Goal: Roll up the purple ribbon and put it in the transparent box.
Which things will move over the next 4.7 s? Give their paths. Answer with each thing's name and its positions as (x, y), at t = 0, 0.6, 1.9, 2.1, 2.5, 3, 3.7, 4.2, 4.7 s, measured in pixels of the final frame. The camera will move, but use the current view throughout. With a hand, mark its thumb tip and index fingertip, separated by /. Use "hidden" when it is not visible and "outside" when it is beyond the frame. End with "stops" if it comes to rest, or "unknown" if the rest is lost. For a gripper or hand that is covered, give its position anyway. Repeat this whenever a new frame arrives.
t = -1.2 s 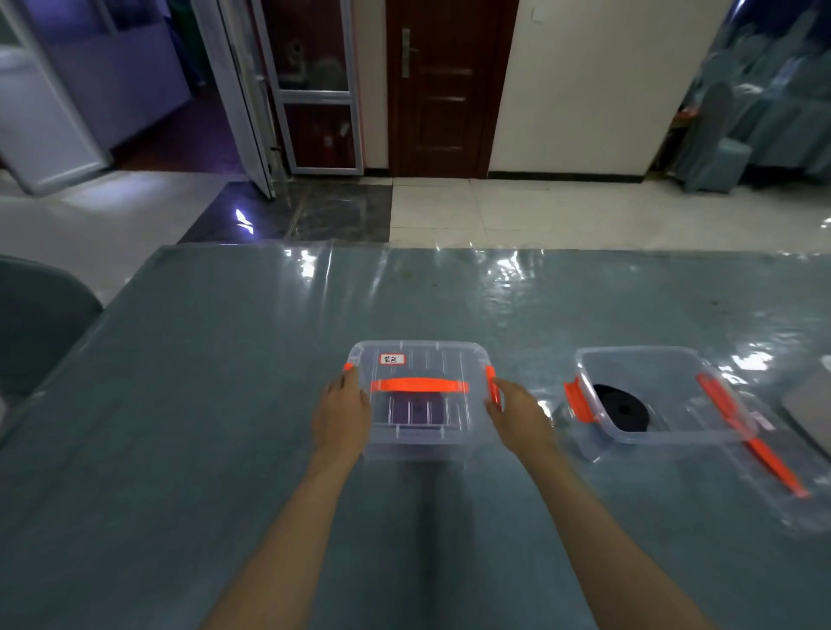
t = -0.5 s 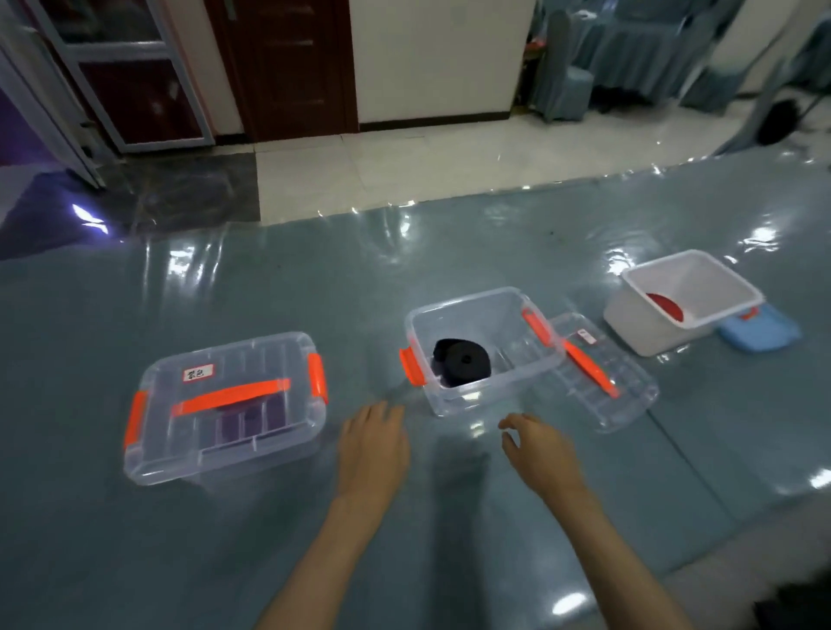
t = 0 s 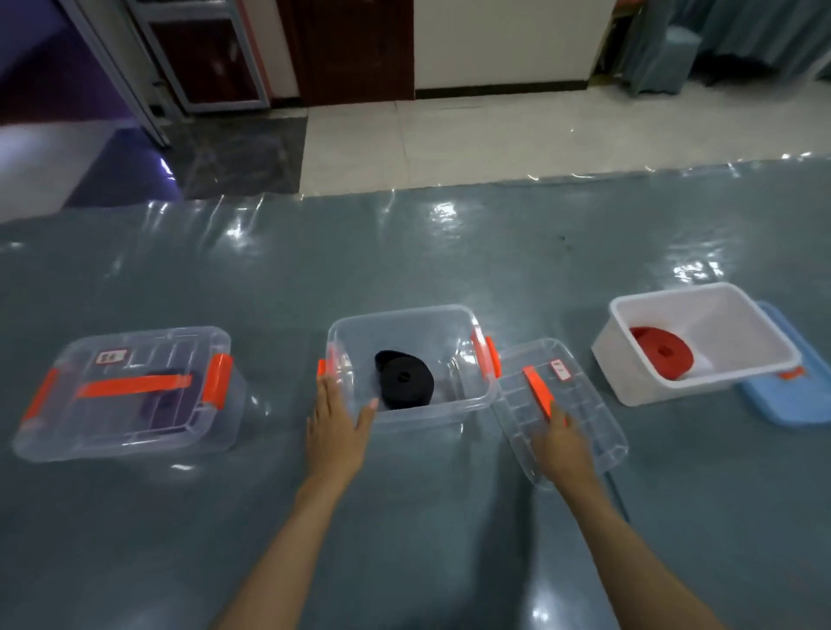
clear plastic lid with orange handle: (554, 409) (568, 413) (407, 363) stops
blue lid with orange handle: (792, 377) (792, 377) (792, 377) (792, 377) (792, 377) (792, 377) (803, 359) (808, 324) (720, 336)
left hand: (373, 401)/(330, 359) (373, 398)/(335, 352) (337, 373)/(328, 359) (336, 375)/(330, 353) (429, 451)/(421, 423) (551, 451)/(552, 433) (687, 369)/(627, 343) (693, 369)/(634, 341) (658, 329)/(626, 329)
right hand: (537, 436)/(551, 411) (564, 433)/(574, 434) (477, 343)/(481, 324) (477, 344)/(478, 328) (539, 425)/(535, 414) (668, 442)/(658, 427) (804, 381)/(808, 371) (828, 338)/(821, 345) (739, 332)/(722, 329)

